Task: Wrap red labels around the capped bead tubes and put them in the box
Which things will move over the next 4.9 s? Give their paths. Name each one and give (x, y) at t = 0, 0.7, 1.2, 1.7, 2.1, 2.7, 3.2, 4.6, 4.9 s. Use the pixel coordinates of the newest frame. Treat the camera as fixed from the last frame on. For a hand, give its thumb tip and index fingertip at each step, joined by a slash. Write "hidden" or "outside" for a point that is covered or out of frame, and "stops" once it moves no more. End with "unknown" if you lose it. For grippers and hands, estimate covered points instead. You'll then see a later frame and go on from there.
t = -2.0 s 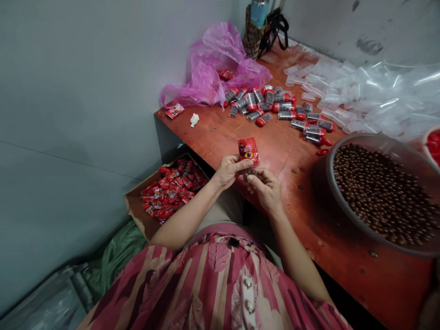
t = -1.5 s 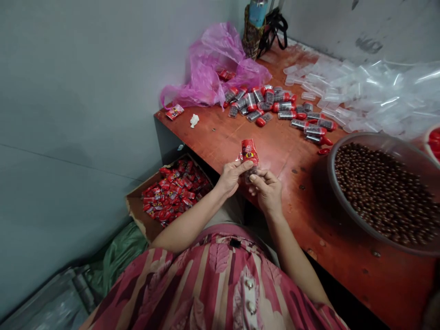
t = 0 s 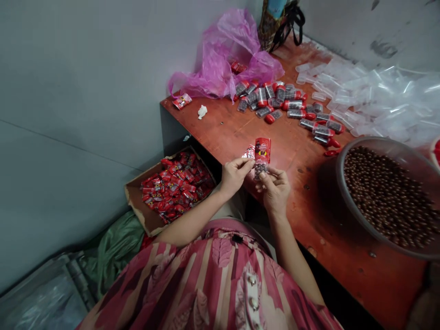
red printed label sleeve: (263, 151) (259, 153) (259, 157) (261, 151) (255, 156) (262, 156) (260, 159) (253, 165) (213, 161)
red-capped bead tube: (261, 163) (260, 166) (259, 168) (261, 164) (255, 166) (259, 168) (259, 168) (253, 168) (215, 162)
left hand: (254, 162)/(255, 164) (253, 166)/(257, 164) (253, 167)/(255, 168) (253, 169)/(255, 169) (257, 161)/(256, 167) (257, 161)/(255, 164) (259, 169)/(257, 179) (256, 171)/(255, 180) (211, 167)/(224, 169)
right hand: (262, 173)/(268, 170) (263, 175)/(264, 177) (261, 177)/(265, 182) (264, 173)/(264, 172) (254, 179)/(261, 174) (257, 179)/(254, 177) (259, 178)/(256, 181) (254, 179)/(263, 175) (243, 177)/(252, 170)

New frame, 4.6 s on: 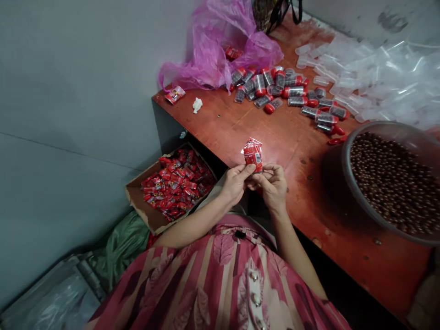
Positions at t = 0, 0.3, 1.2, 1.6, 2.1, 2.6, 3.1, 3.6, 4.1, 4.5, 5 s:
red printed label sleeve: (254, 159) (212, 157) hidden hidden hidden hidden hidden hidden hidden hidden hidden
red-capped bead tube: (254, 162) (213, 159) hidden hidden hidden hidden hidden hidden hidden hidden hidden
red printed label sleeve: hidden hidden (258, 145) (261, 151) (247, 151) (230, 142) (250, 146) (262, 147) (263, 147) (262, 150) (260, 151)
red-capped bead tube: (273, 105) (273, 105) (273, 105) (273, 105) (271, 104) (271, 124) (259, 167) (266, 166) (265, 165) (264, 166) (262, 167)
left hand: (257, 165)/(256, 174) (210, 164)/(223, 164) (256, 154)/(258, 147) (260, 159)/(258, 144) (245, 150)/(244, 158) (229, 137)/(229, 146) (250, 143)/(248, 150) (268, 155)/(266, 156) (265, 156)/(263, 162) (268, 158)/(269, 164) (269, 162)/(265, 171)
right hand: (255, 173)/(265, 169) (244, 172)/(253, 164) unknown

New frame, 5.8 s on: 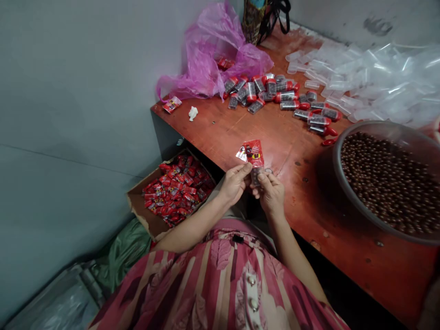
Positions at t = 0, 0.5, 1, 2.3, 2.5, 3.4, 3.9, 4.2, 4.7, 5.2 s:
red printed label sleeve: (254, 154) (251, 154) (248, 156) (233, 158) (232, 160) (233, 156) (233, 159) (234, 157) (233, 158) (245, 150)
red-capped bead tube: (256, 169) (252, 168) (248, 164) (236, 167) (235, 168) (239, 166) (239, 167) (239, 166) (238, 166) (248, 158)
left hand: (253, 163)/(255, 173) (251, 165)/(252, 174) (249, 169)/(252, 176) (235, 162)/(242, 170) (236, 166)/(241, 174) (235, 168)/(235, 165) (234, 166)/(234, 168) (234, 167)/(234, 164) (233, 165)/(233, 168) (236, 168)/(237, 165)
right hand: (258, 175)/(254, 180) (256, 174)/(252, 179) (253, 174)/(249, 174) (240, 177)/(248, 168) (239, 177)/(248, 170) (243, 175)/(243, 173) (244, 174)/(245, 176) (242, 173)/(245, 175) (241, 173)/(244, 175) (251, 167)/(251, 170)

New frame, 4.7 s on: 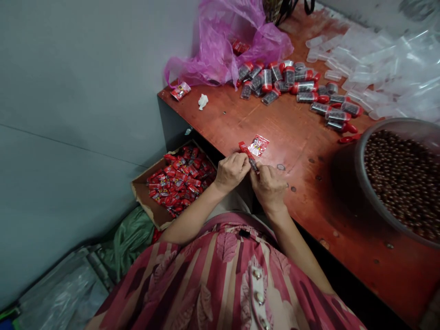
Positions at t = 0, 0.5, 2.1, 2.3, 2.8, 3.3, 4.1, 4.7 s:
red printed label sleeve: (246, 151) (261, 143) (258, 147) (258, 150) (217, 144) hidden hidden hidden
red-capped bead tube: (251, 159) (263, 151) (260, 155) (259, 156) (221, 146) hidden hidden hidden
red printed label sleeve: hidden hidden hidden hidden (259, 145) (259, 145) (261, 149) (248, 144)
left hand: (246, 159)/(245, 162) (251, 162)/(251, 159) (256, 152)/(255, 160) (262, 155)/(257, 164) (217, 153)/(230, 152) (259, 148)/(259, 139) (262, 150)/(259, 154) (247, 145)/(244, 150)
right hand: (254, 168)/(256, 170) (266, 161)/(265, 165) (264, 164)/(261, 168) (259, 167)/(261, 167) (263, 168)/(263, 164) (272, 157)/(271, 160) (269, 135)/(270, 130) (334, 89)/(339, 101)

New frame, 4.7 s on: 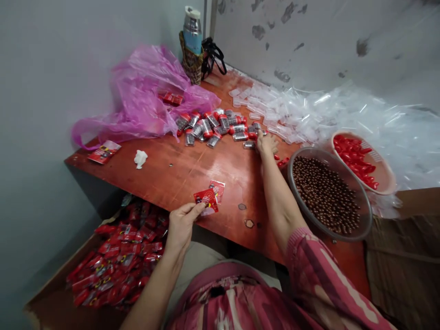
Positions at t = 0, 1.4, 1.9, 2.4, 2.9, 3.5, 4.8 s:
red printed label sleeve: (206, 202) (196, 213) (216, 214) (225, 211) (226, 208) (231, 211) (217, 216)
red-capped bead tube: hidden (257, 171) (229, 227) (232, 223) (234, 219) (234, 227) (224, 230)
left hand: (205, 205)/(204, 208) (189, 205)/(193, 206) (216, 212)/(217, 214) (234, 219)/(232, 218) (237, 218)/(234, 221) (240, 230)/(240, 224) (220, 226)/(224, 231)
right hand: (260, 131)/(266, 136) (251, 171)/(254, 166) (229, 232)/(232, 226) (237, 230)/(236, 223) (238, 229)/(240, 218) (240, 236)/(242, 226) (231, 241)/(235, 232)

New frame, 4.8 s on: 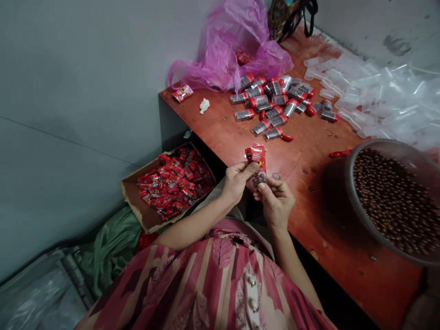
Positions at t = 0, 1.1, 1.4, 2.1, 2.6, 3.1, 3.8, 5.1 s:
red printed label sleeve: (256, 159) (261, 159) (261, 160) (253, 170) hidden hidden hidden hidden
red printed label sleeve: hidden hidden hidden (259, 153) (259, 153) (266, 151) (244, 157) (268, 174)
red-capped bead tube: (274, 134) (274, 134) (274, 134) (274, 134) (274, 134) (274, 134) (274, 134) (272, 167)
left hand: (259, 165)/(258, 174) (263, 165)/(261, 173) (264, 168)/(262, 175) (261, 181)/(259, 184) (255, 163)/(253, 150) (259, 157)/(263, 151) (248, 158)/(244, 165) (269, 181)/(268, 187)
right hand: (260, 185)/(265, 182) (265, 183)/(268, 180) (266, 185)/(269, 181) (256, 185)/(266, 181) (270, 171)/(270, 172) (272, 154)/(276, 149) (269, 129)/(283, 139) (278, 166)/(270, 165)

